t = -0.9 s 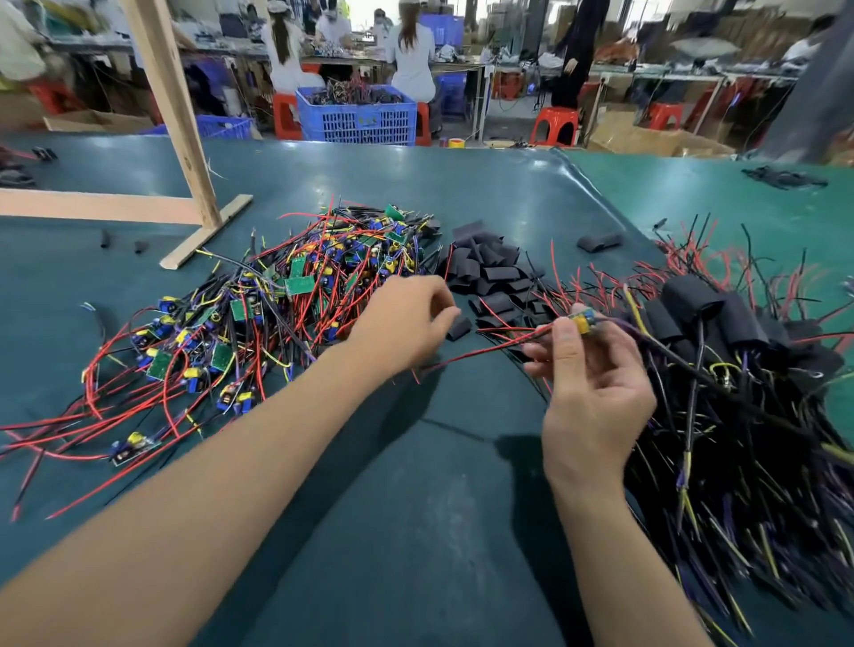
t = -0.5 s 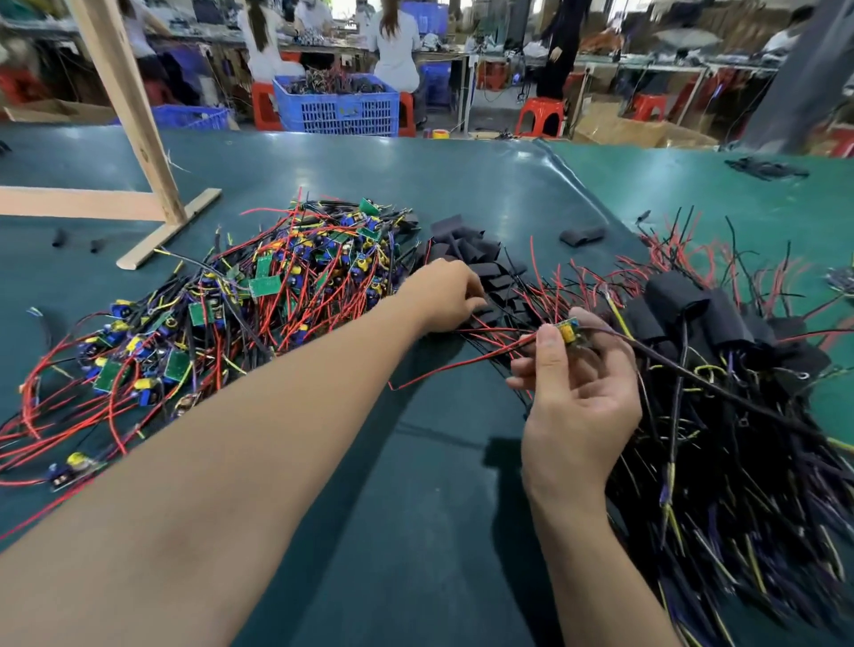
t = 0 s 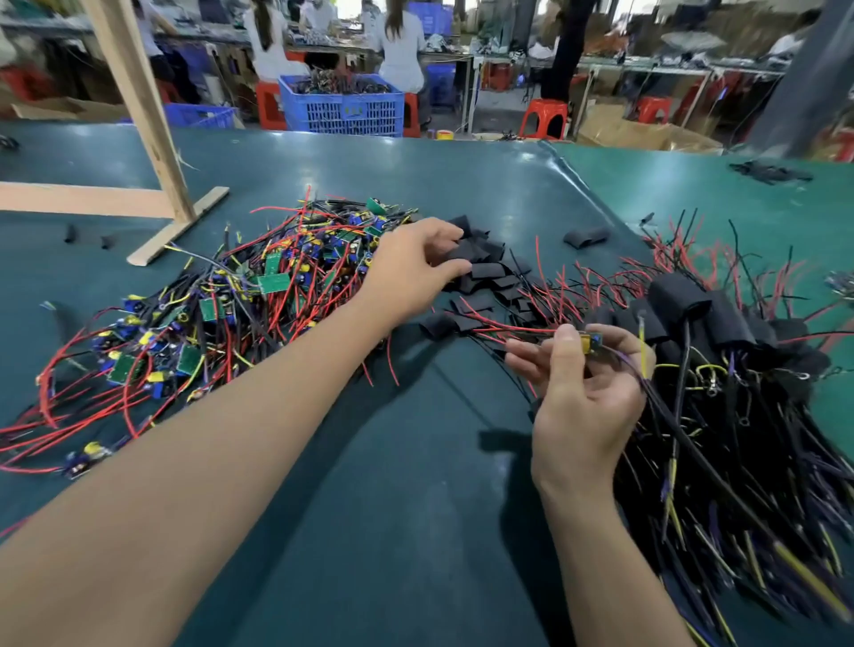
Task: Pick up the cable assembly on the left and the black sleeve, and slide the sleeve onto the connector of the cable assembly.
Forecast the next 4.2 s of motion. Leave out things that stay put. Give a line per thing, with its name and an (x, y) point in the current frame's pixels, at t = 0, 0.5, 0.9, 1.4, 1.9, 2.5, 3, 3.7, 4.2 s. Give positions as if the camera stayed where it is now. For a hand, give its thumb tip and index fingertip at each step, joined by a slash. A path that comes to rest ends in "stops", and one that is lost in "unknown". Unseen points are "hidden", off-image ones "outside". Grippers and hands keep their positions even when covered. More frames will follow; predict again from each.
cable assembly with small circuit board and red and black wires: (590, 343) (555, 353) (602, 351) (576, 352) (570, 348) (498, 363) (453, 388) stops
black sleeve: (458, 252) (448, 397) (483, 418) (438, 419) (358, 359) (402, 387) (413, 395) (422, 402) (420, 394)
left hand: (464, 268)/(457, 239) (383, 402)/(392, 379) (491, 438)/(497, 378) (457, 423)/(446, 408) (371, 363)/(377, 336) (412, 398)/(414, 363) (427, 402)/(426, 364) (433, 410)/(436, 370) (433, 408)/(436, 359)
right hand: (568, 328)/(589, 332) (517, 334)/(529, 336) (562, 328)/(573, 331) (535, 336)/(537, 334) (525, 335)/(534, 327) (456, 366)/(489, 340) (454, 356)/(468, 366) (465, 374)/(464, 373) (458, 380)/(464, 374)

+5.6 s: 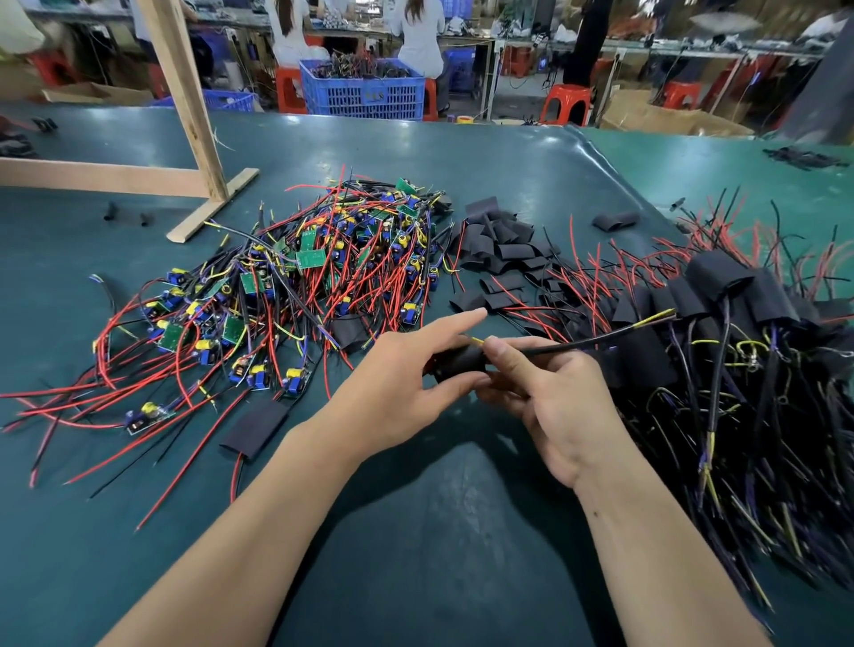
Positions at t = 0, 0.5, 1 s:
left hand: (482, 373)/(483, 304) (470, 373)/(470, 300) (471, 378)/(466, 281)
right hand: (487, 344)/(478, 346) (481, 345)/(484, 343) (467, 369)/(467, 353)

